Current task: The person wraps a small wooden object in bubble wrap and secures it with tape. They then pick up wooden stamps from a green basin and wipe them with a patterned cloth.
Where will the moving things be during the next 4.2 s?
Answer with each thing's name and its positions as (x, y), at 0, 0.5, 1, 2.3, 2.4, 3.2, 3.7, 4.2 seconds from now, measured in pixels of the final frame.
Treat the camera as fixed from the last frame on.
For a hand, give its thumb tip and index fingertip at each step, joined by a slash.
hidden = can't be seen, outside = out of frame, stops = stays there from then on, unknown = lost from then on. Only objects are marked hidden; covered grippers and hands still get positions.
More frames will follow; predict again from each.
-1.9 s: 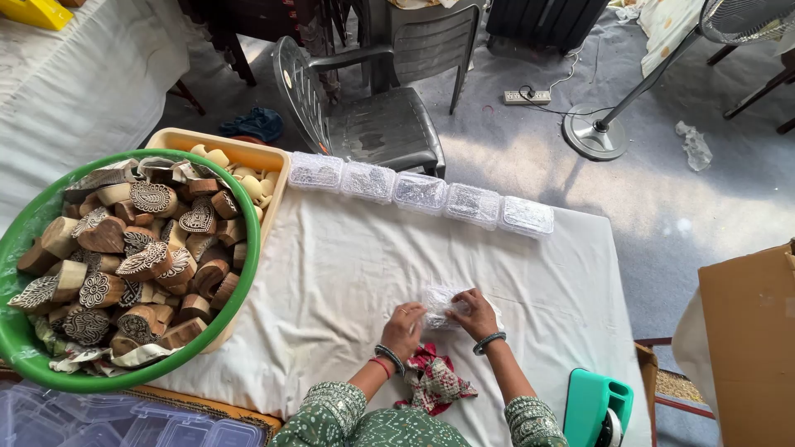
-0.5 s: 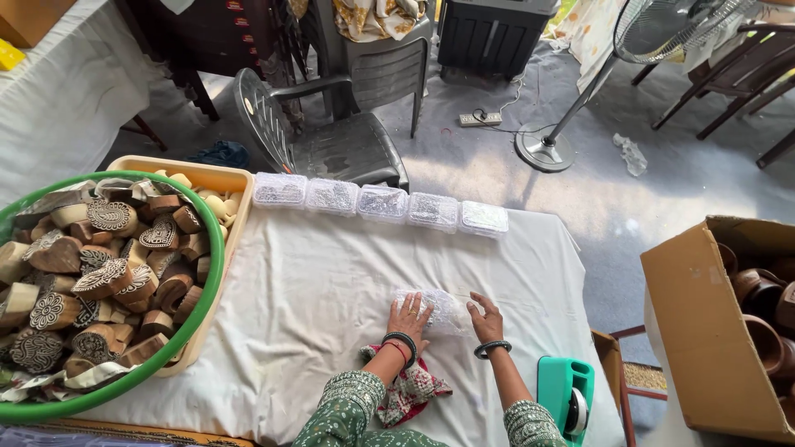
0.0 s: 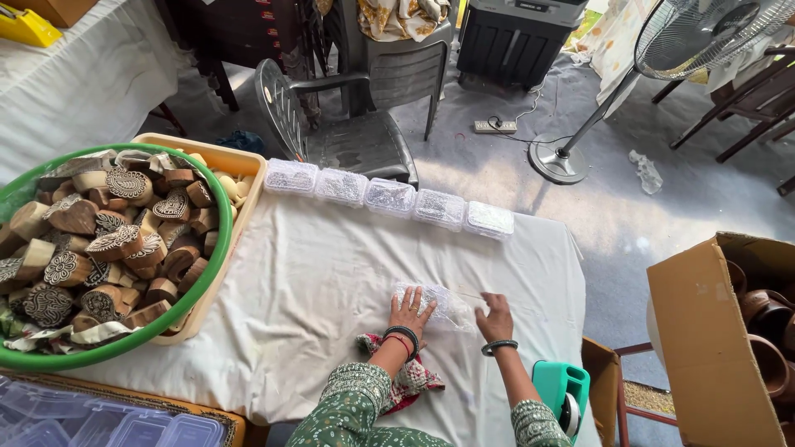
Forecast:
left hand: (425, 344)/(435, 300) (423, 339)/(438, 301) (415, 327)/(438, 304) (415, 338)/(439, 303) (415, 338)/(439, 303) (425, 352)/(444, 307) (426, 349)/(443, 306) (423, 343)/(444, 306)
right hand: (483, 305)/(486, 293) (476, 308)/(473, 300) (452, 308)/(457, 295) (448, 331)/(462, 319) (446, 326)/(461, 308) (457, 304)/(463, 308) (451, 329)/(452, 313) (456, 321)/(455, 299)

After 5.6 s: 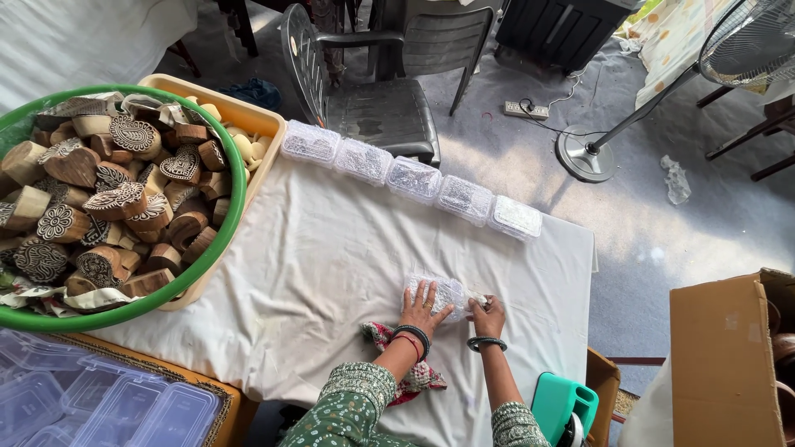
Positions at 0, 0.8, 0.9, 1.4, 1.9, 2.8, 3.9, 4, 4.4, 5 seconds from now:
left hand: (422, 325)/(453, 303) (433, 332)/(456, 306) (432, 334)/(456, 307) (432, 336)/(455, 311) (435, 348)/(455, 308) (434, 340)/(449, 300) (432, 344)/(451, 299) (433, 348)/(450, 302) (426, 299)/(431, 287) (428, 306)/(430, 300)
right hand: (471, 297)/(478, 295) (463, 299)/(460, 291) (470, 300)/(461, 291) (478, 298)/(475, 290) (459, 313)/(459, 299) (449, 315)/(448, 295) (455, 312)/(453, 297) (451, 312)/(449, 298) (437, 315)/(450, 299) (440, 315)/(447, 300)

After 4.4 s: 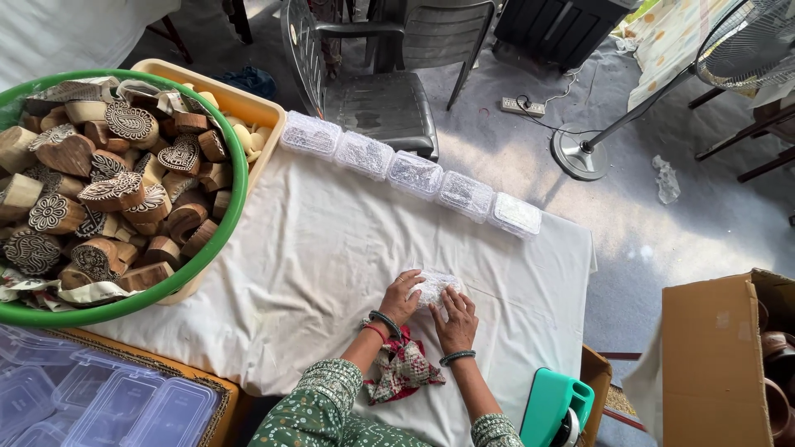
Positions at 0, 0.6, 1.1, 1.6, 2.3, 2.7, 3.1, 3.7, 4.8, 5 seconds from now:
left hand: (419, 291)/(424, 279) (420, 298)/(423, 292) (429, 323)/(427, 299) (437, 323)/(437, 291) (436, 328)/(438, 290) (424, 321)/(438, 291) (429, 336)/(438, 294) (424, 339)/(437, 297) (419, 345)/(431, 298) (418, 345)/(431, 299)
right hand: (430, 307)/(442, 292) (432, 307)/(440, 292) (445, 306)/(445, 293) (439, 318)/(442, 291) (444, 301)/(446, 284) (441, 302)/(445, 290) (443, 303)/(446, 292) (506, 394)/(506, 386) outside outside

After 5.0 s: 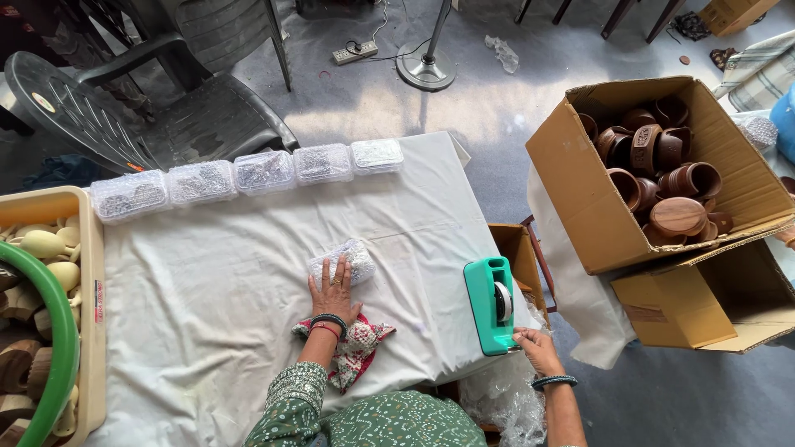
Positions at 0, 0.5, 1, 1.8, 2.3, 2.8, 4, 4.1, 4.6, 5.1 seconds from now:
strip of clear tape: hidden (515, 330) (519, 353) (527, 313) (350, 246) (348, 249) (364, 251) (372, 255) hidden hidden
left hand: (360, 306)/(346, 262) (359, 305)/(347, 260) (360, 302)/(346, 258) (370, 295)/(357, 253) (363, 297)/(351, 254) (363, 300)/(352, 258) (361, 295)/(355, 257) (363, 297)/(354, 258) (369, 297)/(354, 260) (372, 300)/(362, 260)
right hand: (513, 335)/(511, 332) (522, 336)/(522, 336) (523, 354)/(524, 359) (512, 310)/(512, 312) (352, 244)/(356, 243) (349, 245)/(355, 244) (370, 252)/(388, 243) (382, 254)/(394, 246) (382, 280)/(369, 261) (375, 293)/(369, 258)

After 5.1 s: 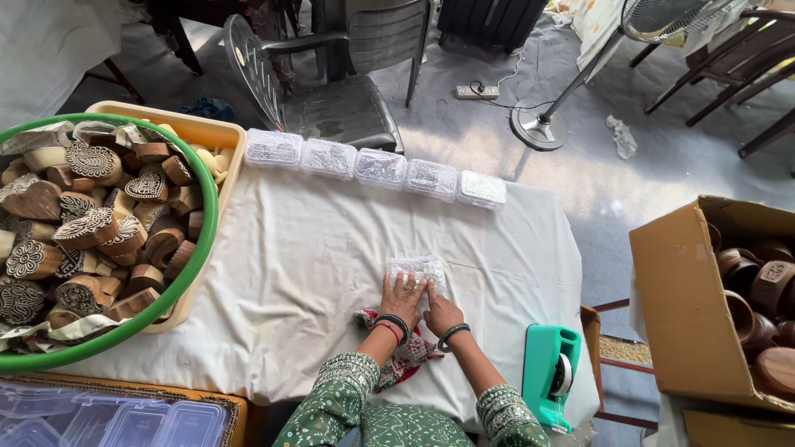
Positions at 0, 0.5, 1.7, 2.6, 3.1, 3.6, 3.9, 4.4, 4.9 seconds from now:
strip of clear tape: hidden hidden (556, 420) (555, 436) (561, 430) (508, 369) (477, 332) (424, 270) (422, 270)
left hand: (420, 317)/(425, 278) (414, 321)/(420, 280) (412, 323)/(420, 283) (413, 324)/(421, 283) (417, 321)/(425, 280) (417, 313)/(429, 276) (413, 309)/(425, 276) stops
right hand: (424, 312)/(430, 277) (563, 406)/(566, 409) (562, 435)/(560, 437) (555, 440)/(556, 439) (562, 435)/(563, 439) (532, 415)/(535, 418) (468, 312)/(470, 313) (427, 271)/(431, 269) (425, 273)/(431, 267)

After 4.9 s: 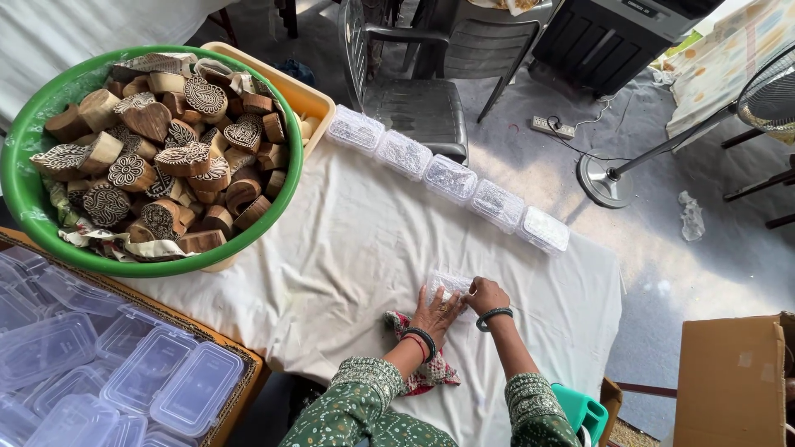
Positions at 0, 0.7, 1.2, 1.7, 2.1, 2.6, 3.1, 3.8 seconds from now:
bubble-wrapped clear plastic box: (450, 294) (454, 298) (454, 298) (454, 306) (465, 297) (463, 301) (462, 313) (469, 324)
left hand: (442, 327)/(465, 301) (451, 328)/(450, 303) (441, 296)/(426, 280) (440, 309)/(426, 285) (447, 289)/(440, 287) (444, 307)/(434, 289) (450, 301)/(445, 291) (461, 318)/(462, 308)
right hand: (466, 298)/(473, 295) (476, 298)/(499, 289) (465, 308)/(477, 299) (458, 320)/(478, 309) (484, 325)/(492, 305) (483, 310)/(490, 312) (482, 326)/(478, 324) (490, 334)/(481, 330)

